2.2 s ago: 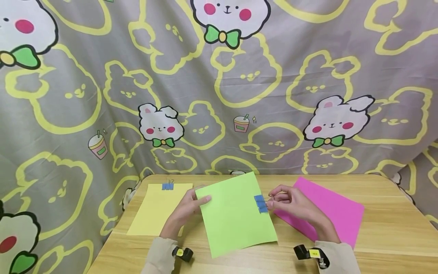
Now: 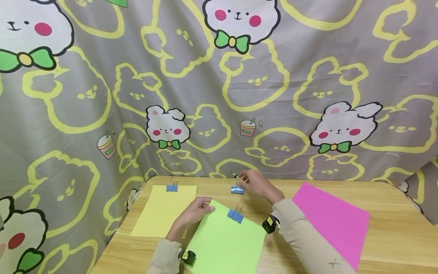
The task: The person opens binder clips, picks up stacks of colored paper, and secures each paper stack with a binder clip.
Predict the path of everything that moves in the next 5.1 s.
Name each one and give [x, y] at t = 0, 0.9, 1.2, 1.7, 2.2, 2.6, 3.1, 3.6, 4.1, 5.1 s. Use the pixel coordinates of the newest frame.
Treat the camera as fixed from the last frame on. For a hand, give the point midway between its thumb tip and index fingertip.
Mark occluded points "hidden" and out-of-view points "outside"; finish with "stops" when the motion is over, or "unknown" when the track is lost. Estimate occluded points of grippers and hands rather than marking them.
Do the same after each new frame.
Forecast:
green paper stack: [225, 243] [223, 232] stops
pink paper stack: [332, 219] [332, 219] [332, 219] [332, 219] [332, 219] [332, 219] [332, 219] [329, 225] [329, 223] [328, 227]
blue binder clip: [235, 216] [227, 204] stops
blue binder clip: [237, 190] [237, 189] [243, 193] [268, 193] [307, 198] [326, 202] [340, 214] [356, 221] stops
left hand: [209, 211] [203, 206] [203, 205] [201, 207] [203, 209] [220, 202] [272, 210] [300, 211] [304, 220] [300, 212]
right hand: [238, 182] [237, 183] [245, 187] [269, 188] [308, 197] [331, 202] [348, 211] [363, 216] [366, 218] [367, 216]

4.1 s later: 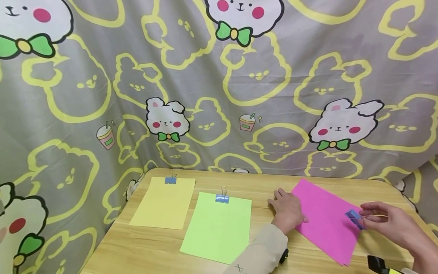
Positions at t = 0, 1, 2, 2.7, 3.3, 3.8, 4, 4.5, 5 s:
pink paper stack: [324, 218] [323, 222] [295, 189] [265, 175] [263, 180] [270, 185] [272, 190] [265, 197] [269, 186]
blue binder clip: [355, 218] [354, 216] [347, 215] stops
left hand: [301, 216] [296, 207] [271, 182] [245, 176] [243, 182] [248, 186] [249, 193] stops
right hand: [362, 215] [362, 213] [353, 210] stops

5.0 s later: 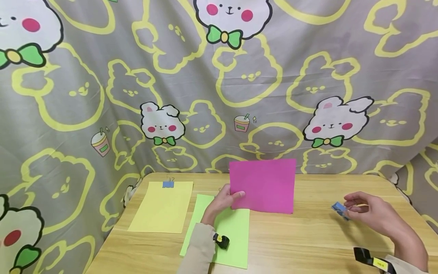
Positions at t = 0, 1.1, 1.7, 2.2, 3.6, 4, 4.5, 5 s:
blue binder clip: [340, 210] [335, 207] [329, 197] [320, 190] [313, 186] [308, 186] [306, 188] [304, 188]
right hand: [348, 206] [342, 205] [337, 195] [331, 191] [325, 186] [320, 186] [318, 188] [317, 188]

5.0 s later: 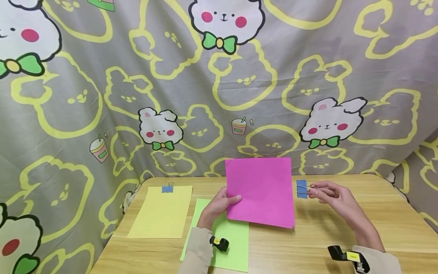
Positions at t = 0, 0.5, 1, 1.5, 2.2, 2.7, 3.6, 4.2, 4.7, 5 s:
pink paper stack: [260, 191] [260, 191] [263, 193] [265, 192] [265, 192] [265, 191] [287, 217] [293, 225] [296, 228] [296, 230]
blue binder clip: [302, 189] [298, 189] [292, 190] [293, 190] [293, 189] [293, 188] [301, 192] [300, 196] [299, 198] [295, 201]
left hand: [244, 197] [244, 197] [247, 198] [248, 198] [248, 198] [249, 198] [255, 204] [264, 216] [266, 226] [261, 221]
right hand: [314, 188] [310, 189] [303, 188] [304, 187] [304, 187] [305, 186] [309, 183] [307, 184] [303, 188] [296, 191]

